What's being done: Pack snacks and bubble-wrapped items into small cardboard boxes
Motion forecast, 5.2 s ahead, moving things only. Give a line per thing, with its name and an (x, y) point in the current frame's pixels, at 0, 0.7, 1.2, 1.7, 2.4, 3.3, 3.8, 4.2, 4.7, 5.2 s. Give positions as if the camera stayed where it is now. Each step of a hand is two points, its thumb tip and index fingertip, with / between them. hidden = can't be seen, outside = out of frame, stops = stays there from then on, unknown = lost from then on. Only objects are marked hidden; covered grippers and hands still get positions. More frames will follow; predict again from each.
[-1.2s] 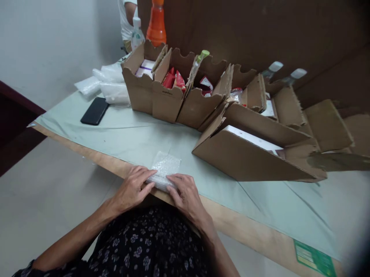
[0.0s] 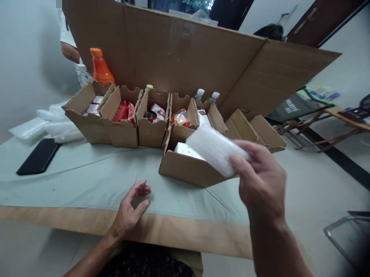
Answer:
bubble wrap sheet: (215, 150) (172, 143) (172, 149) (173, 147) (127, 189) (209, 194) (239, 190) (244, 186) hidden hidden
cardboard box with white carton: (194, 163) (194, 163) (194, 163) (194, 163) (151, 195) (230, 182) (239, 172) (242, 169) (228, 141) (228, 134)
left hand: (147, 198)/(146, 183) (151, 201)/(156, 196) (152, 202)/(157, 197) (149, 195)/(150, 179) (132, 207)/(125, 191) (209, 235)/(198, 192) (233, 252)/(241, 209) (237, 243)/(248, 208) (236, 191)/(239, 166) (190, 228)/(203, 218)
right hand: (228, 154)/(230, 143) (171, 140)/(171, 144) (176, 144)/(171, 146) (236, 155)/(230, 152) (194, 213)/(197, 192) (257, 191)/(259, 177) unknown

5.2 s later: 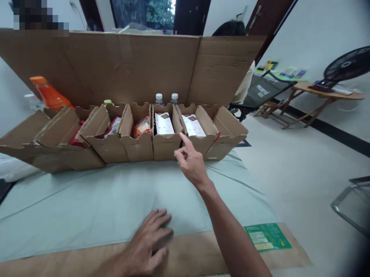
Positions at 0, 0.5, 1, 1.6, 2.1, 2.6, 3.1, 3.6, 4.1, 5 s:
cardboard box with white carton: (165, 132) (176, 171) (198, 246) (133, 163) (129, 168) stops
bubble wrap sheet: hidden hidden hidden hidden hidden outside outside (91, 249) (119, 243) (113, 253)
left hand: (161, 246)/(175, 229) (135, 230)/(142, 211) (147, 236)/(150, 202) unknown
right hand: (178, 150)/(177, 136) (201, 215)/(194, 209) outside/(245, 243) (161, 190)/(163, 183) unknown

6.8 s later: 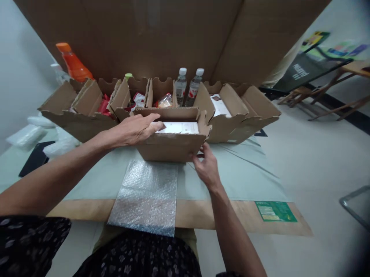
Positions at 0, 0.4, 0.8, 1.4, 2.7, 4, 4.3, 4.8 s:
bubble wrap sheet: (147, 195) (148, 195) (148, 191) (155, 193) (146, 198) (148, 188) (151, 187) (149, 192)
left hand: (161, 123)/(160, 119) (131, 182)/(136, 173) (126, 210)/(132, 185) (124, 194)/(124, 199) (116, 209)/(121, 213) (131, 211)/(134, 194) (138, 193)/(143, 191) (137, 200)/(140, 188)
right hand: (190, 154)/(193, 140) (167, 192)/(163, 180) (180, 222)/(174, 202) (178, 199)/(176, 200) (170, 184)/(160, 185) (149, 207)/(142, 202) (155, 201)/(151, 189) (153, 197)/(149, 191)

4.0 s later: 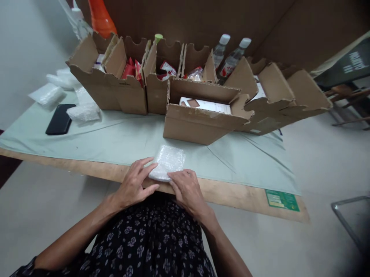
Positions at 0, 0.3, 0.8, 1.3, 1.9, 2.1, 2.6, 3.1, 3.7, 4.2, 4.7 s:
bubble wrap sheet: (168, 164) (170, 163) (170, 166) (177, 189) (226, 103) (188, 77) (175, 81) (172, 91) (171, 104) (170, 103) (176, 102)
left hand: (156, 180)/(160, 165) (161, 166)/(165, 165) (164, 171)/(164, 162) (175, 191)/(182, 183) (159, 157)/(166, 144) (162, 154)/(166, 149) (164, 157)/(169, 153) (164, 159)/(170, 155) (165, 159)/(170, 157) (163, 155)/(168, 153) (178, 130)/(165, 104)
right hand: (172, 179)/(165, 175) (178, 175)/(175, 165) (177, 171)/(173, 165) (180, 184)/(177, 171) (237, 110)/(233, 99) (200, 70)/(204, 77) (179, 81)/(183, 80) (174, 95)/(180, 98) (172, 104)/(177, 105) (171, 102)/(175, 101) (221, 133)/(228, 121)

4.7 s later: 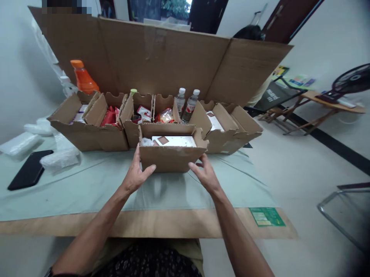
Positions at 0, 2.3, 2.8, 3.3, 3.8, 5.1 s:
cardboard box with white carton: (172, 149) (196, 138) (190, 123) stops
bubble wrap sheet: (148, 142) (191, 144) hidden hidden hidden hidden
cardboard box with orange snack packets: (166, 112) (166, 112) (166, 112) (165, 123) (180, 169) (166, 150)
left hand: (154, 165)/(141, 143) (203, 186)/(198, 160) (187, 199)/(192, 184) (168, 230)/(176, 216) (143, 211)/(143, 191) (139, 185)/(137, 166)
right hand: (191, 163)/(196, 151) (210, 152)/(200, 154) (211, 152)/(202, 154) (173, 128)/(170, 124) (215, 187)/(211, 185) (183, 172)/(184, 168)

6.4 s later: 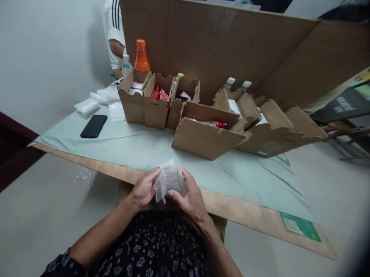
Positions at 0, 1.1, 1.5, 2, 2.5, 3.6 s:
bubble wrap sheet: (170, 180) (164, 205) (169, 212) (172, 202) (178, 203) (187, 170)
left hand: (163, 168)/(167, 169) (149, 205)/(151, 185) (157, 214)/(160, 196) (148, 197)/(145, 183) (153, 194)/(150, 182) (174, 165)/(180, 162)
right hand: (171, 188)/(177, 168) (200, 201)/(192, 188) (190, 202)/(189, 191) (207, 213)/(201, 207) (215, 215)/(208, 210) (201, 170)/(197, 165)

